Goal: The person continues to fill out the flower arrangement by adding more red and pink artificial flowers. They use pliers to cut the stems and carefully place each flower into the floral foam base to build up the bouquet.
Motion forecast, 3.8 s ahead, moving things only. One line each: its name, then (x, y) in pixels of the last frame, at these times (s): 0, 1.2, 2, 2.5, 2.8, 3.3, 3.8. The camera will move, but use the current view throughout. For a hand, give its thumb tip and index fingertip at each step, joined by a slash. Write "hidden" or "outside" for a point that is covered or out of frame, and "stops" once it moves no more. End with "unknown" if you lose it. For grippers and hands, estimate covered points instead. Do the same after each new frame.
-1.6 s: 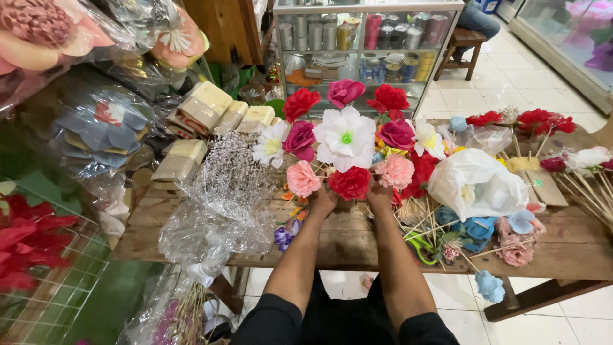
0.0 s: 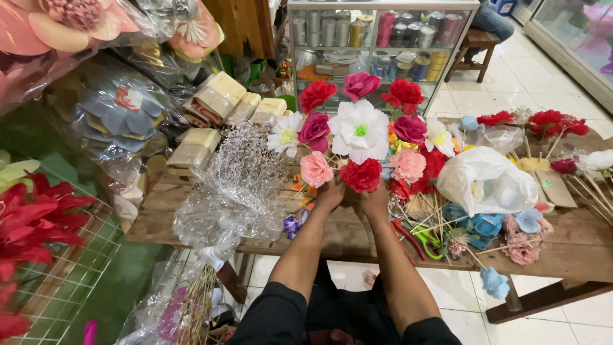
flower arrangement in foam block: (359, 144) (360, 143) (357, 149) (360, 182) (358, 244) (354, 195) (362, 147)
left hand: (352, 180)/(351, 178) (339, 176)/(338, 177) (341, 191)/(337, 188) (288, 260)/(288, 261) (325, 281)/(323, 276) (314, 225)/(297, 202) (307, 215)/(297, 180)
right hand: (358, 192)/(362, 176) (361, 183)/(372, 167) (371, 199)/(379, 184) (411, 284)/(426, 268) (373, 266)/(384, 280) (383, 262)/(371, 265) (353, 180)/(336, 187)

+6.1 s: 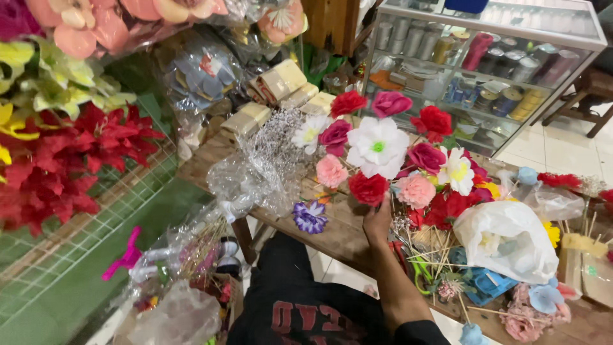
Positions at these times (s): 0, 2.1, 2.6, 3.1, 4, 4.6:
flower arrangement in foam block: (378, 155) (392, 172) (378, 158) (377, 159) (381, 178) (366, 194)
right hand: (373, 206)/(386, 191) (364, 207)/(378, 203) (360, 201)/(372, 190) (348, 190)/(355, 175) (362, 222)/(364, 220) (374, 263)/(372, 268)

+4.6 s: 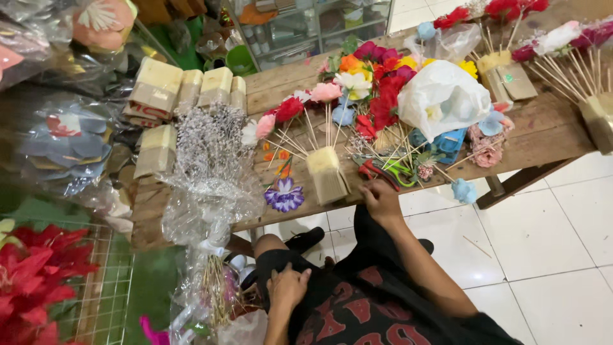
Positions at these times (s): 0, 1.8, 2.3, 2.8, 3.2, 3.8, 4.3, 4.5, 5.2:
right hand: (360, 191)/(362, 196) (400, 187)/(402, 178) (390, 158)/(394, 158) (399, 149)/(403, 152) (393, 150)/(391, 140) (396, 140)/(388, 139) (386, 148)/(391, 152) (385, 150)/(388, 152) (416, 139)/(421, 141)

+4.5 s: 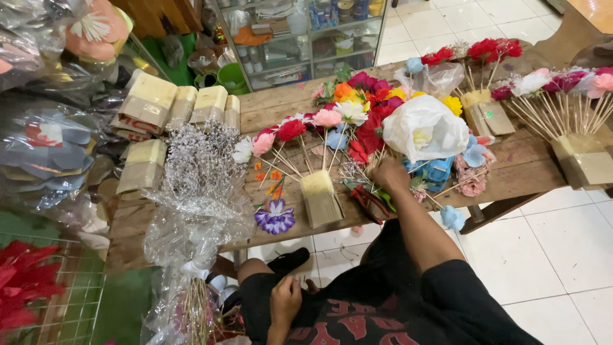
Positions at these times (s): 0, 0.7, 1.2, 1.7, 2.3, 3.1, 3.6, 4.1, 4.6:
wooden skewer: hidden (394, 154) (363, 247) (344, 249) (385, 191) (373, 184) (374, 190) (374, 202) hidden
left hand: (299, 279)/(300, 288) (302, 278)/(305, 282) (308, 239)/(312, 237) (304, 242)/(303, 254) (222, 189)/(219, 187) (202, 174)/(201, 170) (298, 218)/(300, 208) (335, 274)/(336, 266) (376, 274)/(374, 259)
right hand: (378, 174)/(381, 176) (411, 165)/(415, 168) (369, 255)/(365, 252) (374, 263)/(373, 265) (393, 229)/(389, 227) (379, 211)/(382, 206) (374, 204)/(380, 206) (372, 185)/(373, 186) (370, 178)/(373, 178)

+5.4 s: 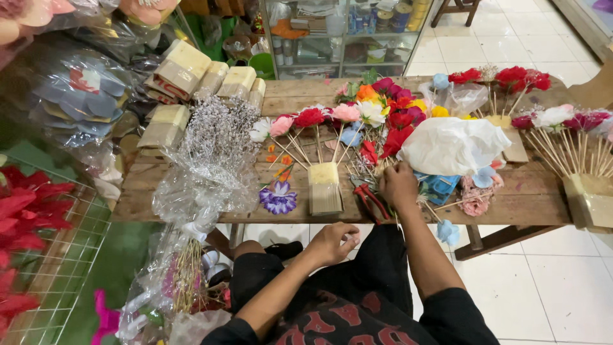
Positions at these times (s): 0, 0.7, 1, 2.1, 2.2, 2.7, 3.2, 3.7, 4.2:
wooden skewer: hidden hidden hidden hidden hidden (332, 217) (316, 246) hidden hidden
baby's breath sprig: hidden hidden hidden (357, 168) (354, 167) (324, 167) (323, 176) (363, 183) (400, 192)
white plastic bag: (453, 146) (453, 146) (453, 146) (453, 146) (453, 146) (454, 144) (525, 87) (555, 173) (548, 180)
blue tape dispenser: (439, 187) (439, 187) (439, 187) (439, 187) (439, 187) (439, 187) (439, 187) (439, 187) (458, 165)
left hand: (360, 245)/(362, 237) (365, 273)/(365, 264) (364, 263)/(364, 256) (360, 197)/(361, 197) (360, 198)/(360, 199) (328, 198)/(331, 202) (321, 213)/(325, 213) (349, 213)/(353, 213) (384, 223)/(386, 225)
right hand: (381, 179)/(387, 177) (394, 162)/(398, 161) (409, 149)/(406, 147) (363, 208)/(361, 205) (363, 209)/(362, 205) (410, 184)/(441, 182) (537, 106)/(538, 104) (513, 203)/(528, 172) (451, 189)/(468, 180)

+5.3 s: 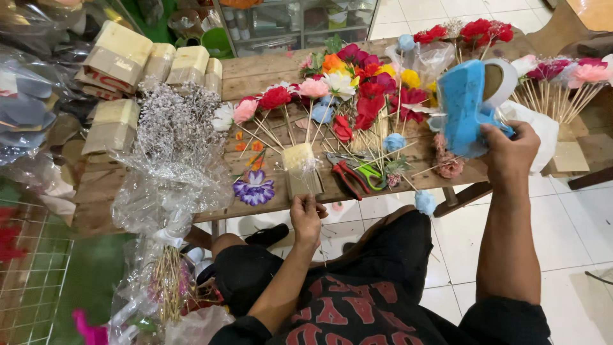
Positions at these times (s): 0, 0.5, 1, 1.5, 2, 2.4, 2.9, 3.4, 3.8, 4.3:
wooden skewer: (318, 228) (317, 225) (316, 222) (315, 219) (326, 221) (330, 228) (330, 232) (337, 237) (335, 240) (342, 230)
baby's breath sprig: (306, 171) (306, 169) (300, 172) (316, 166) (341, 167) (347, 170) (350, 168) (358, 170) (369, 179) (365, 183)
blue tape dispenser: (474, 107) (353, 185) (340, 184) (353, 178) (349, 161) stops
left hand: (310, 199)/(314, 203) (308, 192)/(312, 193) (301, 195)/(305, 197) (319, 194)/(320, 194) (334, 195)/(337, 199) (340, 195)/(344, 196) (344, 196)/(348, 196) (351, 200)/(350, 200) (352, 214)/(354, 212) (352, 223)/(349, 219)
right hand: (482, 128)/(500, 127) (381, 202)/(384, 202) (358, 208)/(369, 199) (354, 204)/(372, 192) (347, 184)/(361, 180) (360, 181)/(359, 180) (365, 200)/(363, 205) (348, 201)/(350, 209) (348, 205)/(348, 198) (347, 215)/(350, 221)

